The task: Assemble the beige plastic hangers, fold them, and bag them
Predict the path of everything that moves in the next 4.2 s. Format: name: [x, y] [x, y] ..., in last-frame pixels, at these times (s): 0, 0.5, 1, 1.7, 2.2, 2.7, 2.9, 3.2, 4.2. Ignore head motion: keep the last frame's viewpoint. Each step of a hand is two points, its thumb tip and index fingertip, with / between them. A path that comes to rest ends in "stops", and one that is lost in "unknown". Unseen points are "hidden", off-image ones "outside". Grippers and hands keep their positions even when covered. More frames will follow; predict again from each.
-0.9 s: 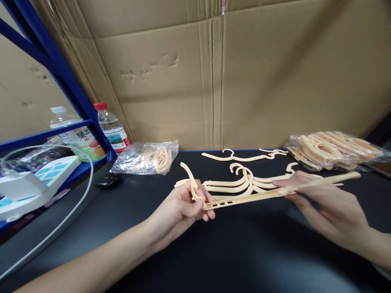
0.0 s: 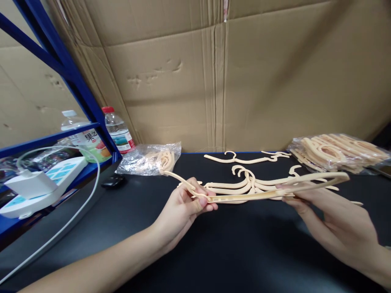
beige folding plastic hanger: [283, 192] [274, 185] [268, 165] [258, 188] [257, 183] [255, 190] stops
beige hanger end piece: [188, 187] [186, 190] [198, 187] [195, 199] [194, 192] [191, 194] stops
beige hanger end piece: [276, 154] [276, 154] [276, 154] [276, 154] [276, 154] [276, 151] [269, 151] [268, 145] [226, 197]
left hand: [216, 199]/[204, 198] [216, 196]/[204, 198] [242, 268]/[261, 279] [233, 265]/[247, 237] [231, 249]/[241, 224] [228, 243]/[241, 230] [226, 245]/[241, 232] [228, 246]/[243, 235] [230, 213]/[225, 195]
right hand: [293, 200]/[284, 196] [287, 201]/[281, 190] [282, 184]/[275, 180] [277, 203]/[276, 207] [274, 192]/[270, 193] [273, 145]/[273, 144] [263, 149]/[263, 145] [261, 143]/[262, 142] [211, 186]/[217, 186]

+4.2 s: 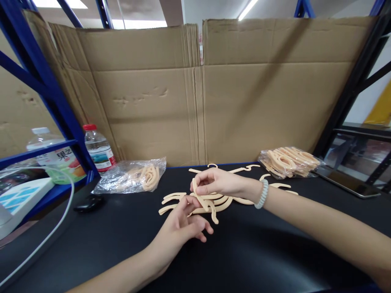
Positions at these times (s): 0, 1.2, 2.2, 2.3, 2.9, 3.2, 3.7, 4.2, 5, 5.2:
beige folding plastic hanger: [216, 170] [221, 159] [253, 188] [254, 189] [252, 197] [249, 197] [250, 198] [250, 204] [243, 188] [243, 185]
beige hanger end piece: [206, 205] [177, 197] [180, 190] [183, 190] [186, 194] [185, 195] [185, 194] [183, 196] [167, 205] [169, 206]
left hand: [210, 217]/[206, 204] [198, 205]/[192, 196] [192, 196]/[191, 201] [194, 198]/[194, 202] [197, 203]/[194, 210] [198, 202]/[194, 212] [197, 203]/[193, 213] [198, 206]/[188, 212] [194, 205]/[188, 211] [192, 202]/[189, 208]
right hand: [193, 196]/[199, 196] [231, 166]/[232, 166] [257, 196]/[253, 198] [257, 197]/[252, 198] [255, 202]/[253, 205] [256, 201]/[251, 203] [255, 202]/[252, 205] [253, 209]/[251, 214] unknown

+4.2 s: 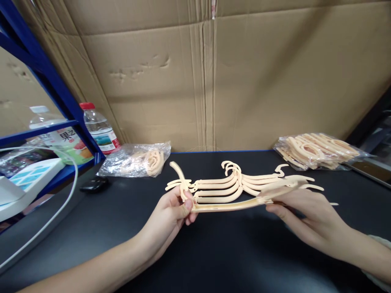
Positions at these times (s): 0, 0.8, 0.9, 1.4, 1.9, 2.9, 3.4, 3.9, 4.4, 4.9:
beige folding plastic hanger: [242, 189] [242, 189] [242, 189] [242, 189] [242, 189] [242, 189] [242, 189] [242, 189] [245, 184] [235, 164]
beige folding plastic hanger: [266, 199] [260, 180] [258, 176] [253, 178] [249, 189] [245, 195] [243, 194] [244, 194] [244, 188] [235, 169]
beige folding plastic hanger: [240, 184] [240, 184] [240, 184] [240, 184] [240, 184] [240, 184] [240, 184] [240, 184] [242, 179] [234, 161]
beige folding plastic hanger: [238, 180] [238, 180] [238, 180] [238, 180] [238, 180] [238, 180] [238, 180] [238, 180] [239, 175] [232, 158]
beige folding plastic hanger: [236, 175] [236, 175] [236, 175] [236, 175] [236, 175] [236, 175] [236, 175] [236, 175] [235, 171] [230, 156]
beige hanger end piece: [185, 186] [167, 196] [169, 196] [183, 198] [182, 199] [185, 199] [185, 204] [186, 207] hidden hidden
left hand: [202, 198]/[191, 204] [198, 197]/[190, 203] [195, 193]/[191, 199] [228, 274]/[239, 272] [223, 268]/[229, 232] [170, 196]/[177, 192] [167, 196]/[172, 203] [170, 198]/[178, 200] [213, 228]/[219, 192] [211, 189]/[215, 172]

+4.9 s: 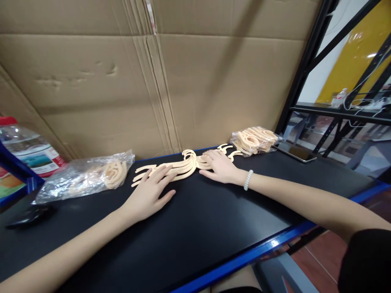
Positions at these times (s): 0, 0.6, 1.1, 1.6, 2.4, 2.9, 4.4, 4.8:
beige folding plastic hanger: [196, 167] [196, 167] [196, 168] [195, 169] [196, 155] [186, 167] [190, 182] [188, 204]
left hand: [174, 190]/[177, 173] [169, 199]/[171, 185] [161, 192]/[160, 179] [161, 191]/[162, 184] [159, 183]/[154, 181] [169, 195]/[169, 181] [157, 184]/[155, 174] [172, 187]/[171, 179]
right hand: [199, 172]/[200, 159] [219, 174]/[216, 174] [231, 166]/[227, 165] [223, 167]/[221, 168] [228, 156]/[228, 159] [220, 168]/[219, 170] [220, 164]/[215, 161] [204, 181]/[202, 183]

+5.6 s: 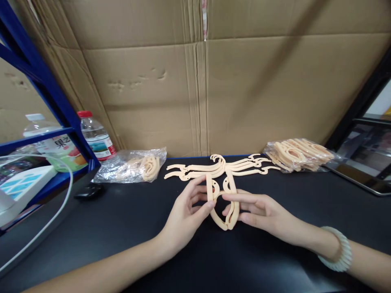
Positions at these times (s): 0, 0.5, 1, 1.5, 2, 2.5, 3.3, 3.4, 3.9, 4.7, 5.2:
beige folding plastic hanger: [224, 206] [224, 210] [222, 214] [220, 217] [222, 218] [221, 214] [211, 210] [210, 209] [210, 209] [211, 205] [221, 204]
left hand: [216, 201]/[210, 177] [216, 199]/[210, 180] [216, 201]/[210, 181] [211, 213]/[215, 204] [216, 246]/[223, 203] [220, 241]/[225, 200] [213, 236]/[217, 200] [214, 240]/[217, 199] [196, 193]/[197, 183] [214, 197]/[210, 191] [220, 202]/[216, 201]
right hand: [240, 218]/[222, 196] [242, 223]/[224, 207] [234, 229]/[220, 209] [240, 225]/[225, 197] [239, 232]/[223, 213] [238, 230]/[218, 207] [239, 227]/[220, 211] [241, 212]/[225, 197] [257, 175]/[250, 170] [240, 219]/[219, 198] [242, 217]/[220, 201]

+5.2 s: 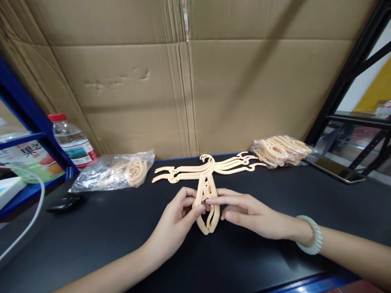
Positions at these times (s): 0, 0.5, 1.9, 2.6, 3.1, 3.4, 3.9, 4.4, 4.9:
beige folding plastic hanger: [214, 170] [214, 170] [214, 170] [213, 172] [217, 160] [227, 146] [211, 167] [207, 166] [209, 164]
beige folding plastic hanger: [207, 206] [213, 211] [214, 216] stops
left hand: [207, 204]/[203, 203] [201, 204]/[209, 197] [198, 211]/[208, 200] [187, 206]/[195, 197] [185, 196]/[184, 190] [182, 191]/[178, 183] [188, 197]/[190, 184] [183, 188]/[184, 188] [182, 189]/[186, 189]
right hand: [226, 217]/[205, 202] [223, 213]/[205, 202] [226, 203]/[215, 187] [244, 172]/[243, 173] [249, 167]/[250, 169] [256, 162]/[258, 163] [248, 177]/[239, 174] [245, 179]/[239, 170] [248, 174]/[240, 171]

